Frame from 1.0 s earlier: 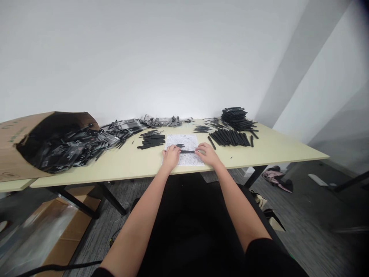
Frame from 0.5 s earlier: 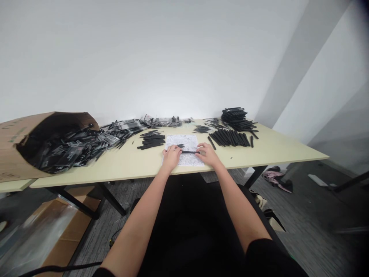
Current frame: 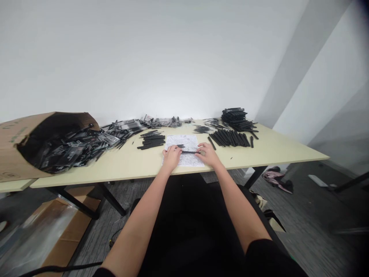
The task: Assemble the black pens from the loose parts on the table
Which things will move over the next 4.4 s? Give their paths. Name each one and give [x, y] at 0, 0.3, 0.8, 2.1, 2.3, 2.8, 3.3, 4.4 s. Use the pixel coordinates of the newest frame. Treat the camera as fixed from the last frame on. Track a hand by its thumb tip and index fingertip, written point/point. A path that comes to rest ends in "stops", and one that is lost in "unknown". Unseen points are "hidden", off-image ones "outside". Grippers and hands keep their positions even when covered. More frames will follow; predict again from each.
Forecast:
black pen barrel: [192, 152] [192, 152] [192, 152] [195, 149] [196, 149] [199, 146] [202, 143] [201, 143]
black pen tip section: [183, 152] [183, 152] [183, 152] [179, 150] hidden hidden hidden [148, 116]
left hand: [180, 151]/[182, 152] [180, 151]/[181, 152] [179, 151]/[181, 152] [177, 150]/[180, 151] [176, 149]/[178, 150] [172, 148]/[174, 148] [153, 141]/[155, 141] [149, 122]/[149, 122]
right hand: [195, 154]/[196, 153] [195, 153]/[195, 154] [197, 150]/[195, 153] [199, 150]/[198, 149] [201, 149]/[199, 149] [204, 148]/[203, 147] stops

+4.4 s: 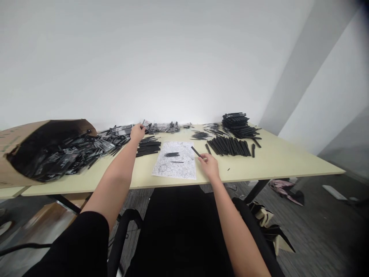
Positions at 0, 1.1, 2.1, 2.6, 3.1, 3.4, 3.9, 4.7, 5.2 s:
black pen barrel: [197, 152] [197, 153] [194, 157] [194, 159] [192, 160] [193, 160] [194, 159] [201, 151] [199, 151]
black pen tip section: [143, 123] [154, 135] [163, 160] [166, 161] [169, 161] [170, 161] [176, 160] [175, 155] [173, 152]
thin pen ink refill: [177, 162] [177, 162] [177, 162] [177, 162] [180, 163] [181, 162] [184, 162] [181, 151] [174, 144]
left hand: [145, 129]/[145, 129] [157, 135]/[157, 137] [162, 161]/[166, 159] [163, 161]/[167, 160] [168, 161]/[171, 161] [169, 161]/[171, 159] [177, 161]/[180, 160] [172, 158]/[175, 154] [172, 156]/[173, 152]

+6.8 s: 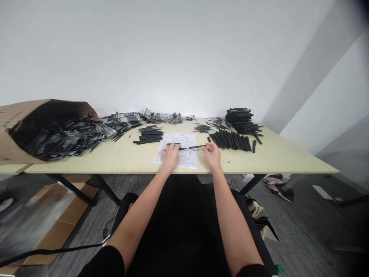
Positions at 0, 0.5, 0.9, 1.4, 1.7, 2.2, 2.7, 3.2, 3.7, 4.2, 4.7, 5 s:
right hand: [202, 146]/[205, 145] [202, 147]/[203, 146] [202, 146]/[203, 146] [203, 145]/[203, 146] [202, 147]/[203, 146] [201, 147]/[201, 146] [201, 147]/[201, 146] [201, 146]/[201, 148] [202, 145]/[203, 154] [201, 145]/[204, 155] [201, 146]/[205, 155] [201, 146]/[202, 150]

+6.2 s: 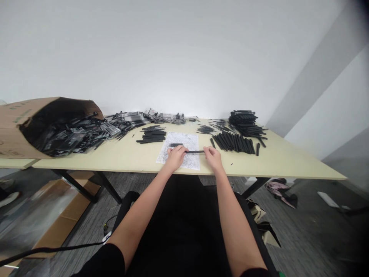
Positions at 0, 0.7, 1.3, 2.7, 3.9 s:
black pen barrel: [197, 152] [192, 145] [157, 132] hidden hidden
black pen: [213, 144] [214, 145] [213, 143] [198, 145] [189, 151]
left hand: [183, 153]/[188, 152] [178, 151]/[183, 149] [149, 134]/[153, 133] [163, 142]/[164, 143] [181, 151]/[183, 149]
right hand: [204, 147]/[207, 155] [209, 147]/[209, 149] [207, 149]/[206, 149] [209, 151]/[206, 147] [198, 152]/[196, 152]

